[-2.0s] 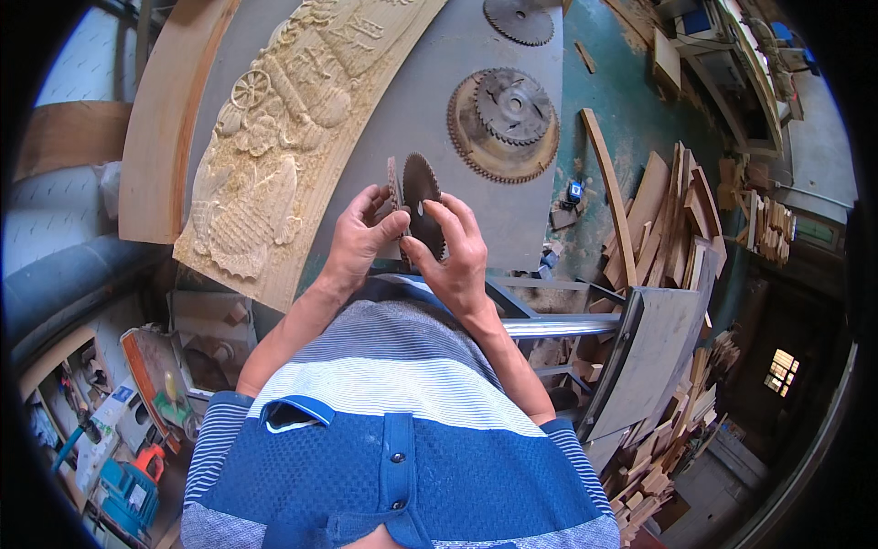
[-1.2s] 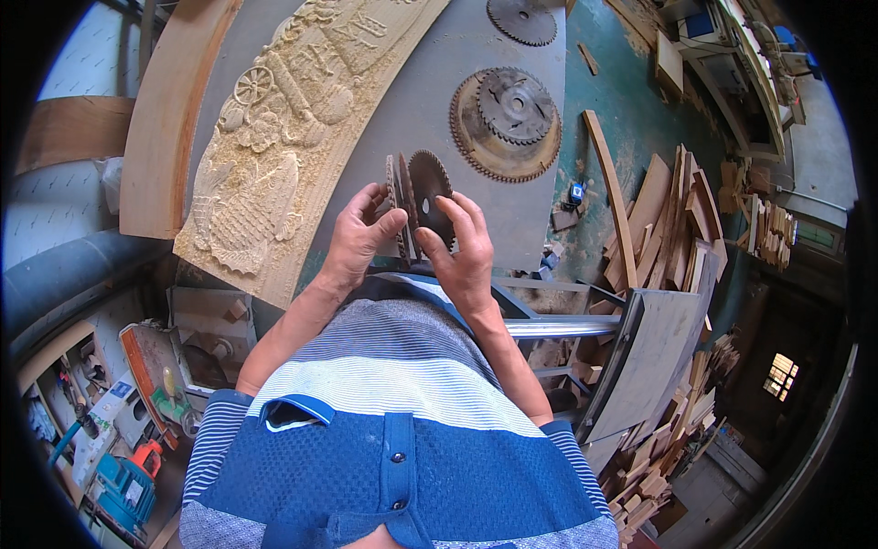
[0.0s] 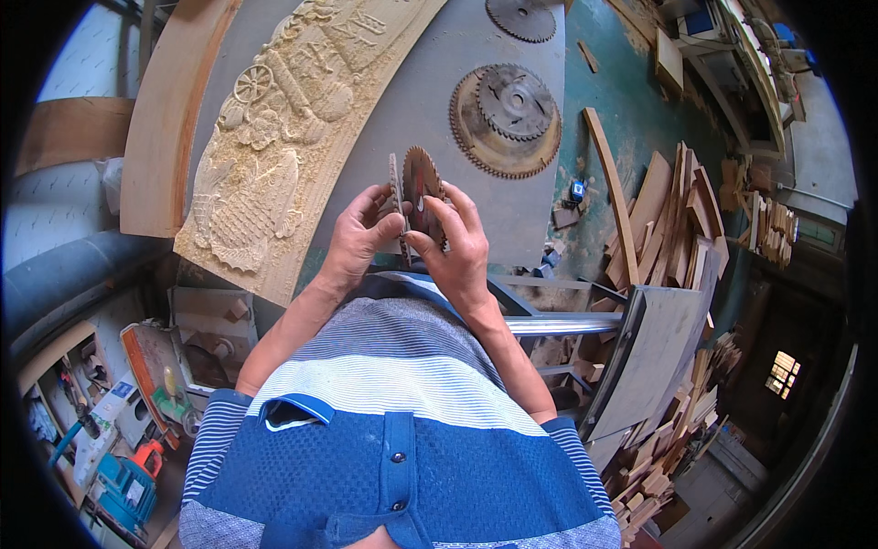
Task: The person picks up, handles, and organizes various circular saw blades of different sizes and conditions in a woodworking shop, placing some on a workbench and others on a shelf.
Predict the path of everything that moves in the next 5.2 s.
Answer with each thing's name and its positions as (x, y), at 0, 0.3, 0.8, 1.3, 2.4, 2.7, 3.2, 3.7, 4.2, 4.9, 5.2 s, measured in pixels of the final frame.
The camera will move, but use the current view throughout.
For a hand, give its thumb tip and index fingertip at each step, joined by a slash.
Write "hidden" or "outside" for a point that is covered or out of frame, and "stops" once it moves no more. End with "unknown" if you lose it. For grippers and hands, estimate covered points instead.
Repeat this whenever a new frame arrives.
right hand: (410, 237)/(430, 199) (413, 234)/(438, 195) (413, 235)/(438, 196) (412, 236)/(439, 194) (399, 234)/(418, 197) (399, 237)/(420, 194) (411, 228)/(423, 194) (404, 231)/(417, 198) (411, 227)/(433, 192) (409, 233)/(435, 190) (408, 232)/(438, 181)

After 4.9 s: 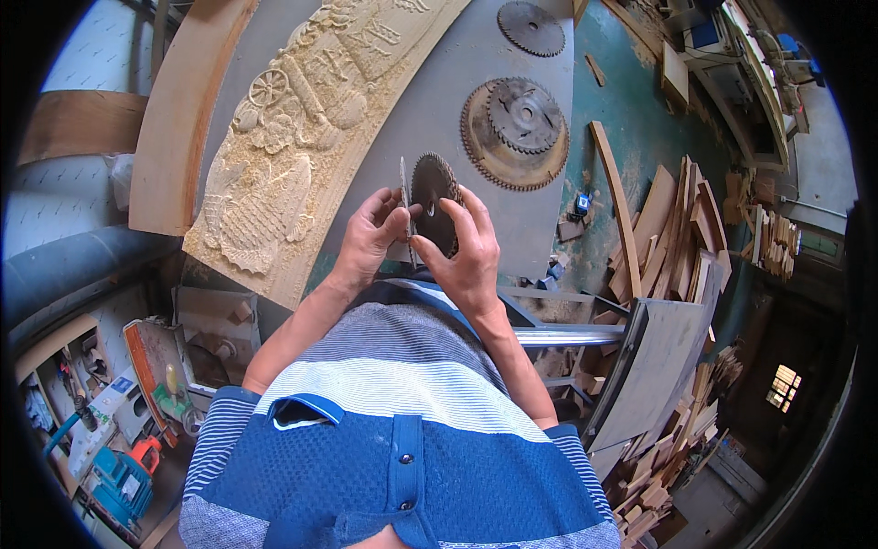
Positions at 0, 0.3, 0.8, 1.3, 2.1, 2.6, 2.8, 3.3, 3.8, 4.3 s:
stack of small circular saw blades: (429, 207) (424, 209) (396, 201) (396, 210) (537, 203) (565, 256) (561, 252) (614, 214) (633, 178) (605, 131)
left hand: (402, 212)/(408, 193) (402, 211)/(407, 193) (382, 207)/(397, 191) (396, 174)/(408, 174) (541, 173)/(532, 170) (583, 214)/(590, 224) (568, 201)/(586, 220) (604, 174)/(615, 183) (641, 162)/(634, 161) (602, 96)/(591, 110)
right hand: (419, 241)/(446, 200) (419, 240)/(450, 191) (398, 252)/(398, 219) (462, 258)/(469, 238) (567, 261)/(566, 252) (588, 241)/(569, 234) (577, 236)/(559, 228) (613, 234)/(602, 231) (644, 260)/(635, 256) (651, 220)/(644, 218)

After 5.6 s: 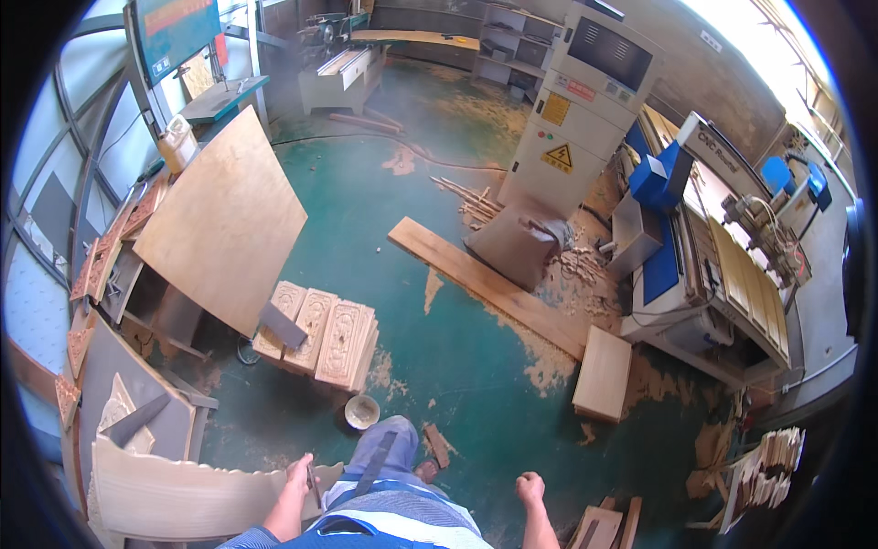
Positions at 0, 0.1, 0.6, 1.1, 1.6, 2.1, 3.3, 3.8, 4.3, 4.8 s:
stack of small circular saw blades: (314, 484) (324, 473) (332, 341) (358, 249) (379, 154) (394, 102) (474, 82) (504, 56) (503, 43) (502, 38)
left hand: (309, 454)/(309, 461) (323, 449)/(321, 457) (331, 307)/(331, 323) (364, 222)/(358, 238) (385, 176)/(377, 192) (405, 95)/(396, 101) (480, 78)/(474, 83) (501, 47)/(502, 52) (495, 36)/(502, 38) (493, 32)/(499, 35)
right hand: (520, 481)/(520, 478) (524, 442)/(525, 439) (470, 370)/(470, 376) (494, 246)/(496, 251) (482, 178)/(483, 184) (474, 164)/(472, 172) (519, 110)/(519, 115) (527, 74)/(527, 79) (511, 42)/(511, 44) (511, 36)/(510, 37)

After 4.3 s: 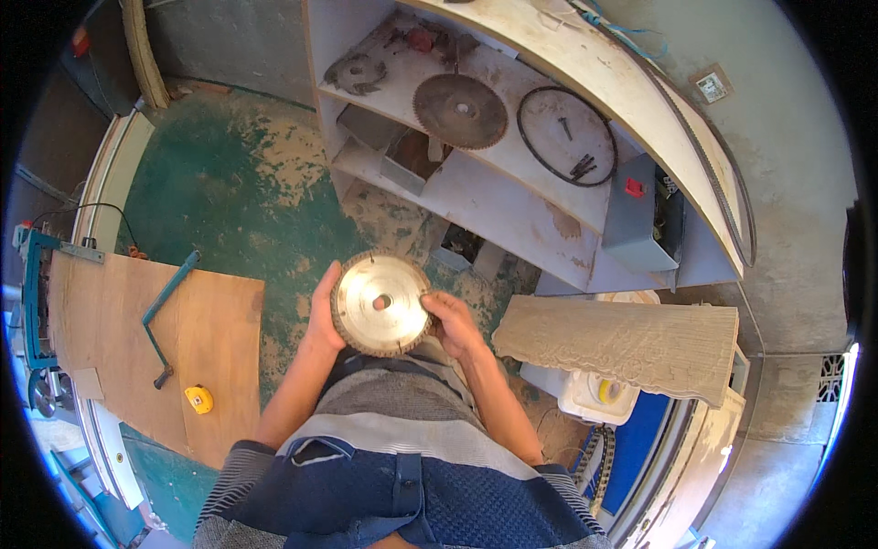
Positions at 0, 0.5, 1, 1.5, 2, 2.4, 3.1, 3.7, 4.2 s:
stack of small circular saw blades: (381, 303) (381, 259) (436, 200) (512, 92) (527, 76) (516, 69) (497, 68) (497, 68) hidden
left hand: (336, 263)/(377, 264) (331, 215)/(372, 219) (336, 229)/(357, 238) (310, 314)/(320, 314) (339, 339)/(346, 342) (333, 332)/(339, 337) (336, 351)/(339, 357) (338, 397)/(337, 396) (317, 469)/(317, 462)
right hand: (424, 295)/(419, 302) (429, 249)/(424, 259) (479, 196)/(476, 202) (548, 96)/(544, 94) (555, 84)/(546, 85) (542, 80)/(534, 82) (532, 79)/(536, 94) (381, 329)/(379, 323) (345, 426)/(339, 420)

